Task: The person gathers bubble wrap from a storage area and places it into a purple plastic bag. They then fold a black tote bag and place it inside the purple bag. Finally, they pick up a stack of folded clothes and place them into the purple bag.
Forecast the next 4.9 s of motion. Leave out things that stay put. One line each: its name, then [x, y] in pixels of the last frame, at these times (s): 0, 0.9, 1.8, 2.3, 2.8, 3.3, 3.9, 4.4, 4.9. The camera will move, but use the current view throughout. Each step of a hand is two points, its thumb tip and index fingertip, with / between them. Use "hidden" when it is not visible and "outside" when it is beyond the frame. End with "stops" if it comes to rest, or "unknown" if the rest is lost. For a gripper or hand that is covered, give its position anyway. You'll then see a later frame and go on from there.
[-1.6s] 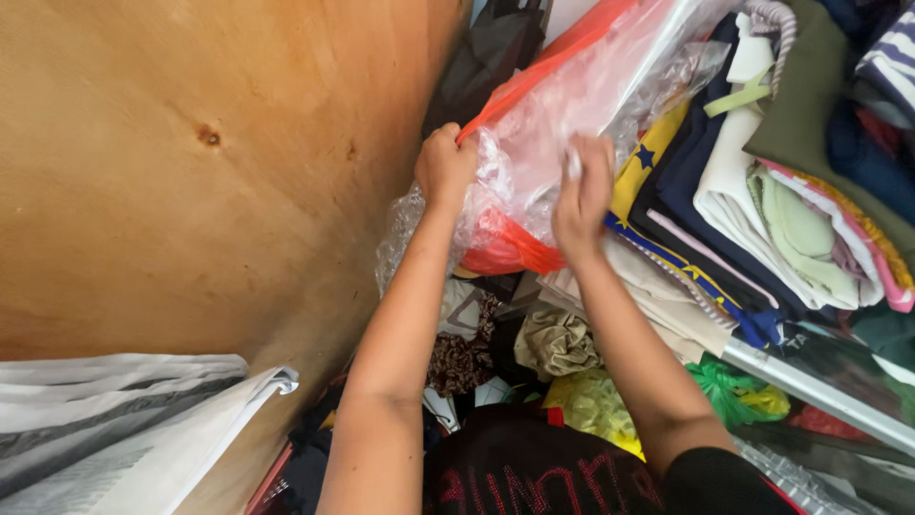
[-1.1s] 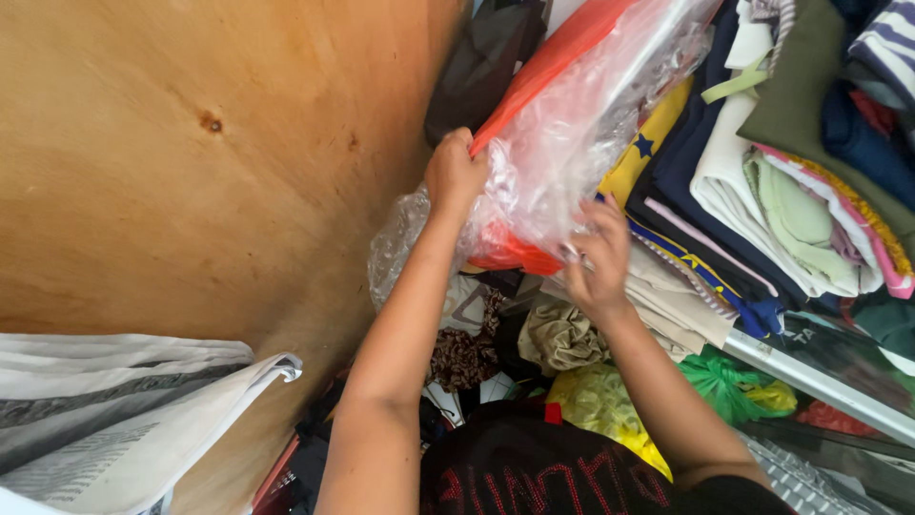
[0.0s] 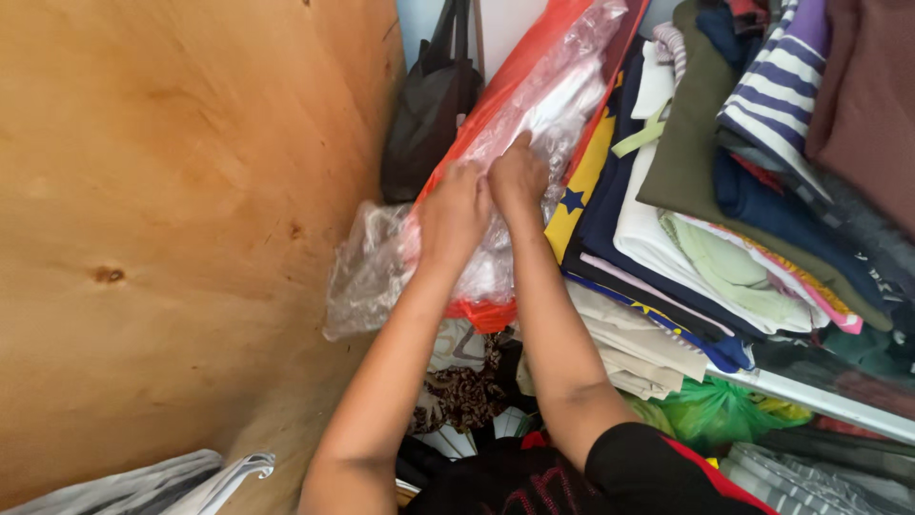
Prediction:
large clear plastic sheet: [550, 114] [569, 93] [536, 109] [415, 279] [351, 408] [403, 475] [469, 427] [454, 434] [431, 438]
small clear plastic sheet: [367, 272] [373, 254] [371, 256] [376, 374] [358, 490] outside outside outside outside
red plastic bag of clear wrap: [522, 157] [522, 149] [525, 145] [456, 313] stops
left hand: [483, 182]/[479, 171] [497, 194]/[499, 180] [484, 188]/[482, 190] [357, 316]/[393, 282] [294, 427]/[292, 400] [276, 498]/[286, 492] [376, 482]/[378, 472] outside outside
right hand: [511, 154]/[527, 138] [550, 63]/[580, 28] [478, 166]/[497, 153] [436, 409]/[419, 415] [443, 505]/outside [490, 458]/[488, 444] [537, 376]/[539, 361] [575, 331]/[579, 321] [549, 360]/[558, 353]

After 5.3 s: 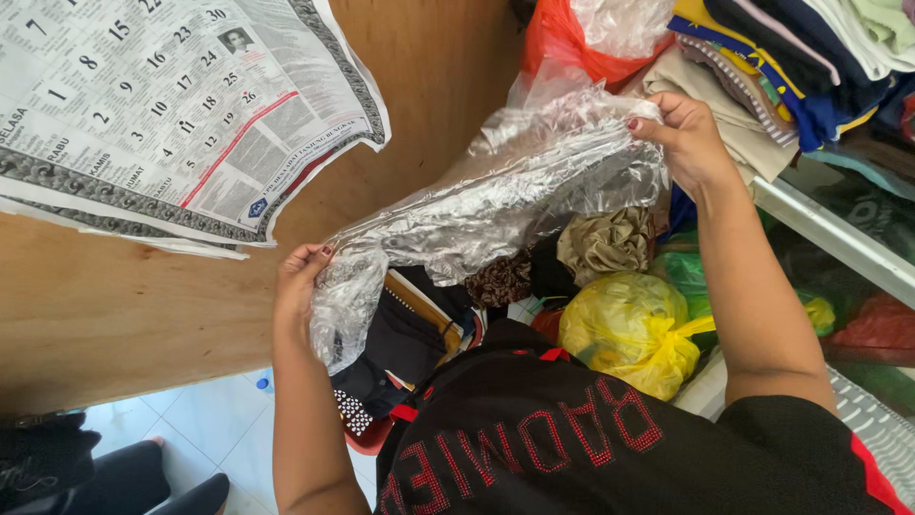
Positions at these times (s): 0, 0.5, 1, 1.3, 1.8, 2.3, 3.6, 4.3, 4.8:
large clear plastic sheet: [515, 183] [518, 180] [507, 190] [492, 174] [514, 230] [583, 291] [550, 332] [549, 334] [515, 316]
small clear plastic sheet: [346, 303] [354, 307] [340, 323] [364, 336] [384, 346] [392, 391] [427, 350] [428, 328] [487, 381]
left hand: [326, 252]/[327, 251] [333, 261]/[334, 259] [316, 294]/[315, 289] [318, 332]/[323, 327] [353, 348]/[359, 350] [350, 396]/[365, 396] [411, 355]/[406, 355] [417, 331]/[413, 335] [491, 332]/[495, 329]
right hand: [632, 128]/[638, 116] [616, 128]/[622, 114] [610, 88]/[622, 72] [562, 147]/[579, 140] [570, 235]/[583, 231] [644, 275]/[664, 276] [602, 315]/[612, 308] [596, 314]/[603, 305] [504, 359]/[507, 346]

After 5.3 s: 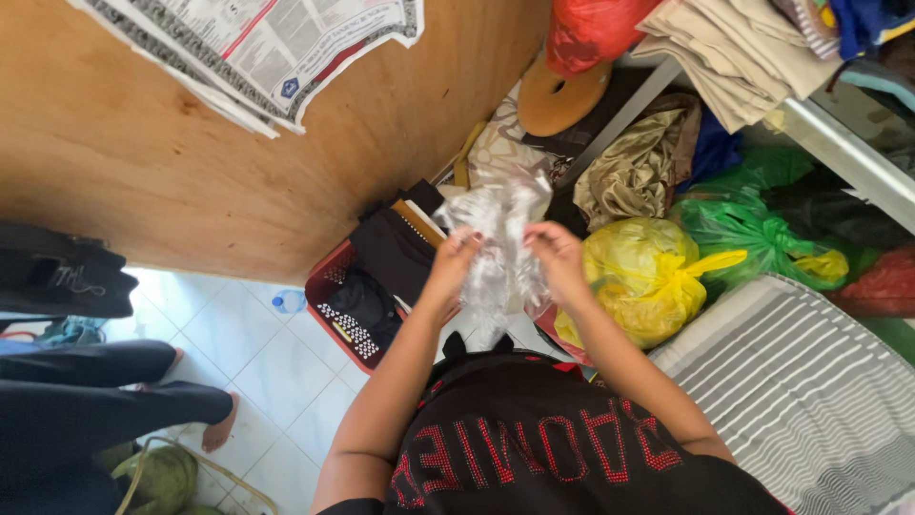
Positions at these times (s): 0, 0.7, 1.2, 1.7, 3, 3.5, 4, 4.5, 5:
large clear plastic sheet: [493, 236] [402, 222] [411, 215] [425, 170] [499, 8] [510, 45] [526, 80] [293, 367] [241, 466]
small clear plastic sheet: [518, 265] [552, 184] [503, 262] [511, 208] [602, 3] [651, 40] hidden hidden hidden
red plastic bag of clear wrap: [598, 29] [598, 29] [598, 29] [598, 29] outside outside [564, 15] hidden hidden
left hand: [477, 240]/[481, 233] [390, 232]/[394, 225] [416, 234]/[414, 222] [430, 193]/[434, 184] outside outside [499, 118]/[516, 95] [312, 439]/[301, 428] [236, 488]/[169, 491]
right hand: [530, 241]/[528, 229] [589, 209]/[595, 200] [545, 218]/[519, 216] [521, 206]/[527, 186] outside outside [542, 75]/outside [353, 392]/[327, 389] [254, 432]/[224, 432]

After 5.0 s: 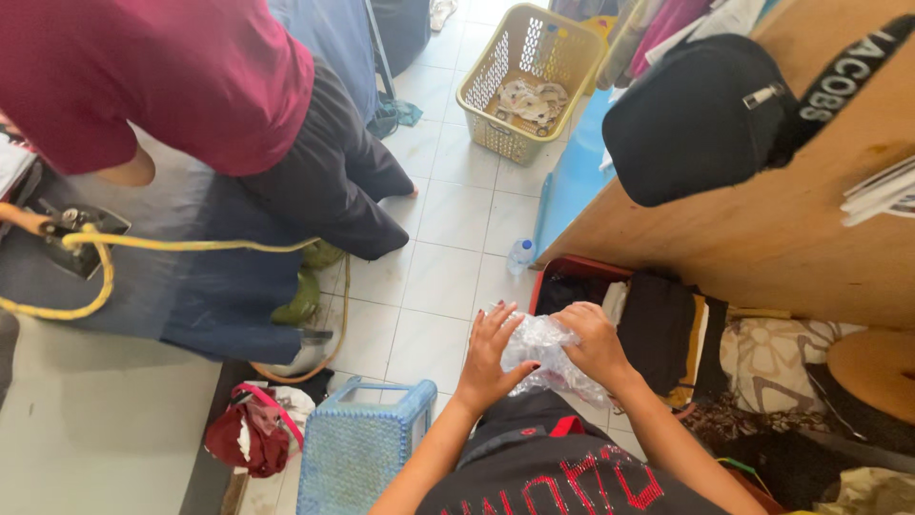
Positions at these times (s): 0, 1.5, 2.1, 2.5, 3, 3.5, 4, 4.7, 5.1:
large clear plastic sheet: [550, 355] [555, 74] outside outside outside outside outside outside outside
left hand: [537, 364]/[519, 316] outside outside outside outside outside outside outside outside
right hand: [565, 341]/[555, 318] [554, 83]/[561, 78] [568, 15]/[589, 4] outside outside outside outside outside outside

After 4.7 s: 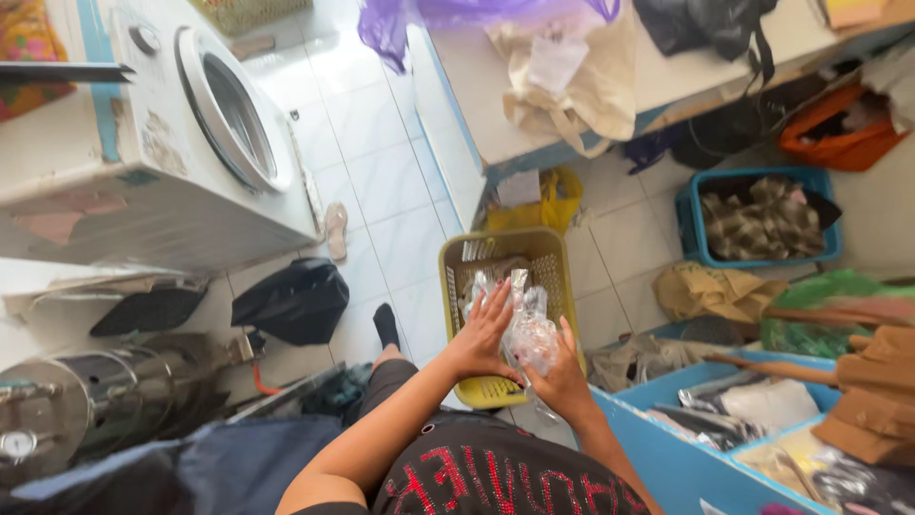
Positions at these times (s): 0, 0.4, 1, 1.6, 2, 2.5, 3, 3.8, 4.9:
large clear plastic sheet: [518, 322] [418, 244] [399, 170] outside outside outside outside outside outside
purple plastic bag: [457, 17] [457, 17] [457, 17] [457, 17] [457, 17] [457, 17] [457, 17] outside outside
left hand: [521, 386]/[514, 296] [411, 289]/[397, 209] [347, 168]/[350, 153] outside outside outside outside outside outside
right hand: [525, 362]/[525, 344] [404, 270]/[411, 249] [429, 158]/[428, 152] outside outside outside outside outside outside

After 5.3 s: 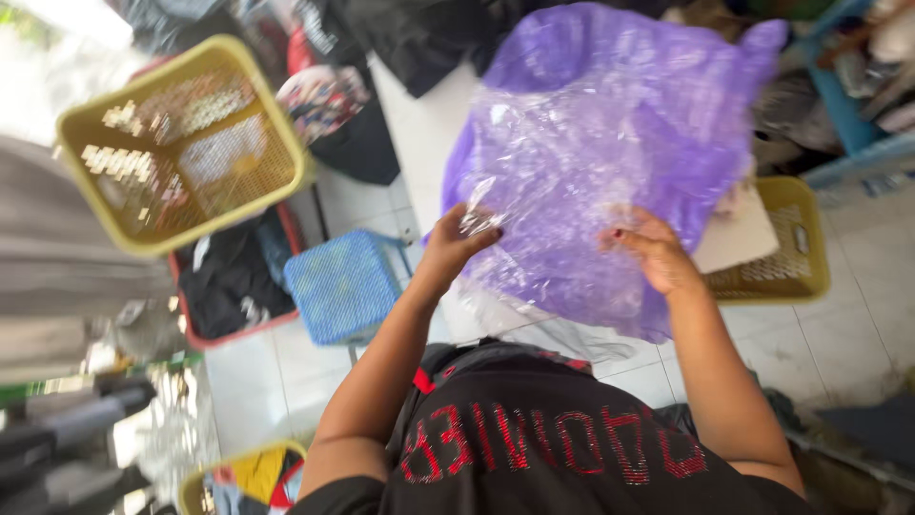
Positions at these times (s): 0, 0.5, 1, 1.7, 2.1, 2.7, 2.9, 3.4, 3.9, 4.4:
large clear plastic sheet: [550, 207] [599, 114] [524, 208] [525, 223] [524, 223] [520, 243] [519, 250] [527, 239] [543, 242] [542, 230]
left hand: [498, 234]/[484, 208] [458, 190]/[457, 176] [454, 262]/[441, 267] [516, 246]/[499, 203] [515, 248]/[499, 206] [497, 313]/[485, 261] [478, 338]/[478, 264] [468, 232]/[451, 227] [521, 259]/[512, 210] [517, 267]/[515, 218]
right hand: [622, 232]/[614, 213] [681, 187]/[689, 175] [598, 261]/[602, 261] [527, 247]/[548, 208] [532, 249]/[554, 213] [562, 294]/[556, 284] [583, 278]/[577, 274] [551, 251]/[574, 214] [518, 277]/[527, 227] [535, 284]/[533, 219]

